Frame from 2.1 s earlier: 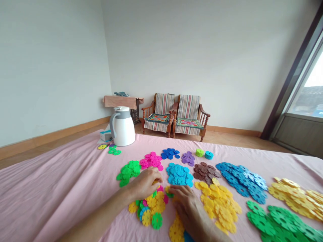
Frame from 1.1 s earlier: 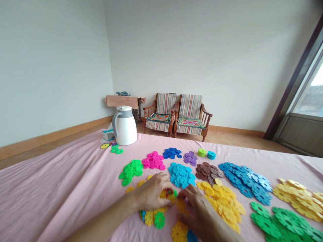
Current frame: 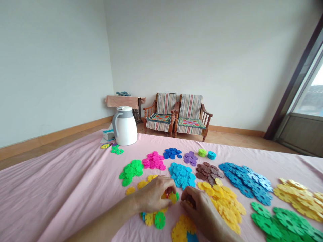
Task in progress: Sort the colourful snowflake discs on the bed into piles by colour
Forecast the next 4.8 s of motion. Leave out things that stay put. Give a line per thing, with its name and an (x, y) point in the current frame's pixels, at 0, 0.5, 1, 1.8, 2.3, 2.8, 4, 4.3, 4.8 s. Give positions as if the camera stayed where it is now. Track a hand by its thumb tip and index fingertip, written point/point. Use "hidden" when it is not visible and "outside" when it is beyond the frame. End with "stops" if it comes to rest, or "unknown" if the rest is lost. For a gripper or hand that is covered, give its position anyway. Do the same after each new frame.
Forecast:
blue snowflake disc: (192, 237) (192, 237) (192, 237) (192, 237) (191, 235) (191, 183) hidden hidden hidden
yellow snowflake disc: hidden hidden (190, 225) (189, 222) (188, 211) (188, 211) (203, 190) hidden hidden
yellow snowflake discs: (179, 232) (179, 232) (179, 232) (179, 232) (179, 232) (179, 232) (179, 232) (182, 228) (184, 222)
yellow snowflake discs: hidden hidden hidden (179, 221) (177, 209) stops
left hand: (169, 202)/(174, 196) (176, 196)/(179, 194) (179, 214)/(178, 207) (182, 239)/(180, 223) (175, 208)/(175, 206) (174, 206)/(177, 207) (170, 191)/(172, 196) stops
right hand: (185, 203)/(184, 206) (181, 199)/(182, 204) (213, 191)/(219, 198) (195, 230)/(185, 221) (203, 241)/(194, 233) (194, 192)/(194, 191) (202, 190)/(200, 194) (187, 239)/(184, 220) (189, 226)/(183, 225)

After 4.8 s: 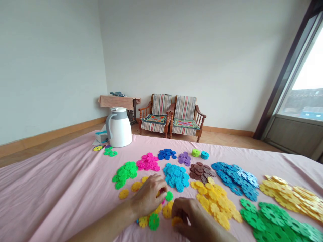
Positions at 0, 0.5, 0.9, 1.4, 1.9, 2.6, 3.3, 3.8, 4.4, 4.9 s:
yellow snowflake disc: hidden hidden hidden hidden hidden hidden hidden (157, 190) (165, 184) (185, 215)
yellow snowflake discs: (177, 221) (211, 186) hidden hidden hidden hidden hidden hidden hidden hidden
yellow snowflake discs: (168, 210) (168, 210) (169, 209) (170, 210) (203, 197) hidden hidden hidden hidden hidden
left hand: (165, 192)/(165, 196) (164, 192)/(166, 197) (164, 189)/(168, 192) (164, 188)/(167, 192) (163, 189)/(165, 194) (162, 189)/(165, 194) (163, 189)/(165, 193) (156, 196)/(161, 194) (164, 187)/(167, 189) (169, 201)/(178, 196)
right hand: (182, 225)/(177, 224) (204, 183)/(208, 190) (175, 213)/(171, 207) (176, 214)/(172, 209) (195, 194)/(198, 201) (213, 183)/(209, 178) (216, 187)/(215, 189) (199, 185)/(200, 192) (195, 184)/(196, 193) (193, 187)/(196, 197)

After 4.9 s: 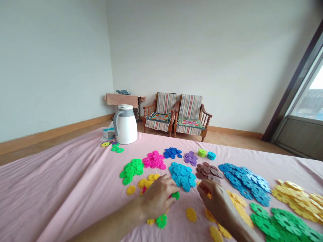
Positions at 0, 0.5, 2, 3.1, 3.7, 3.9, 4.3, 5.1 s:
green snowflake disc: (161, 220) (161, 220) (161, 220) (162, 227) (139, 165) hidden hidden hidden
green snowflake disc: (175, 195) (174, 188) hidden hidden hidden hidden hidden hidden
green snowflake disc: hidden hidden hidden hidden hidden hidden (150, 203) (158, 195)
pink snowflake disc: hidden hidden (151, 200) (151, 200) (151, 200) (151, 200) (157, 198) (160, 192)
left hand: (176, 200)/(184, 195) (171, 184)/(174, 189) (150, 173)/(152, 172) (164, 229)/(166, 225) (138, 171)/(141, 171) (143, 202)/(146, 195) (149, 200)/(153, 197) (152, 198)/(158, 196)
right hand: (200, 187)/(203, 197) (197, 188)/(200, 197) (209, 182)/(209, 189) (209, 184)/(210, 190) stops

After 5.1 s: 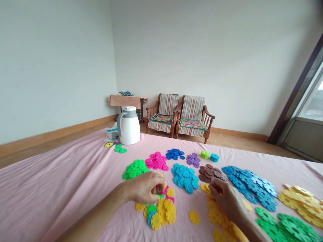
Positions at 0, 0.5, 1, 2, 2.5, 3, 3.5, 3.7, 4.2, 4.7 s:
green snowflake disc: (161, 196) (161, 196) (161, 196) (164, 193) (162, 179) (144, 168) hidden hidden hidden hidden
green snowflake disc: hidden (158, 186) (148, 171) hidden hidden hidden hidden hidden hidden hidden
pink snowflake disc: (162, 193) (164, 190) (164, 190) (169, 183) stops
pink snowflake disc: (150, 189) (150, 189) (150, 189) (150, 189) (150, 189) (150, 189) (156, 182) stops
left hand: (155, 198)/(161, 197) (153, 185)/(160, 187) (144, 171)/(149, 171) (165, 199)/(168, 193) (159, 176)/(159, 182) (145, 172)/(148, 173) (149, 192)/(156, 190) (149, 194)/(153, 191) (145, 184)/(149, 183) (147, 223)/(154, 207)

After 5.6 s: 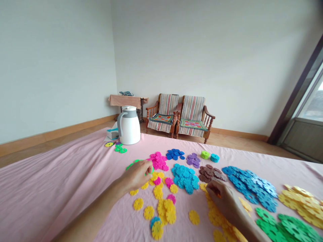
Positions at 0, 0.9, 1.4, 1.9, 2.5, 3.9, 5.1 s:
pink snowflake disc: (157, 181) (157, 181) (158, 181) (159, 181) (161, 192) (160, 210) (157, 215)
left hand: (147, 174)/(150, 174) (151, 182)/(153, 184) (160, 190)/(166, 181) (159, 190)/(166, 183) (159, 186)/(169, 179) (159, 228)/(163, 215) (154, 229)/(158, 221)
right hand: (210, 189)/(210, 195) (210, 189)/(211, 196) (210, 189)/(211, 196) (210, 189)/(211, 196) (210, 189)/(211, 196) (210, 189)/(211, 196) (204, 190)/(205, 199)

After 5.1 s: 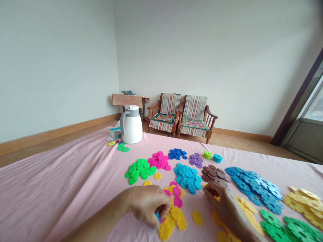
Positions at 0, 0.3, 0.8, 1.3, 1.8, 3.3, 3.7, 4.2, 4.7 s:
yellow snowflake disc: (197, 218) (197, 218) (197, 218) (199, 218) (218, 192) hidden hidden hidden hidden
blue snowflake disc: (158, 216) (165, 190) (179, 171) hidden hidden hidden hidden hidden hidden
yellow snowflake disc: (181, 222) (181, 222) (181, 222) (181, 222) (181, 222) (181, 222) (181, 222) (183, 221) (216, 199)
left hand: (158, 228)/(162, 220) (167, 188)/(170, 188) (178, 172)/(180, 169) (164, 176)/(166, 177) (162, 181)/(167, 182) (165, 185)/(167, 187) stops
right hand: (207, 190)/(208, 199) (206, 192)/(206, 199) (205, 192)/(205, 199) (204, 224)/(199, 216) (215, 188)/(219, 196) (199, 189)/(204, 203) (214, 187)/(223, 198) (189, 228)/(190, 224) (214, 197)/(218, 204)

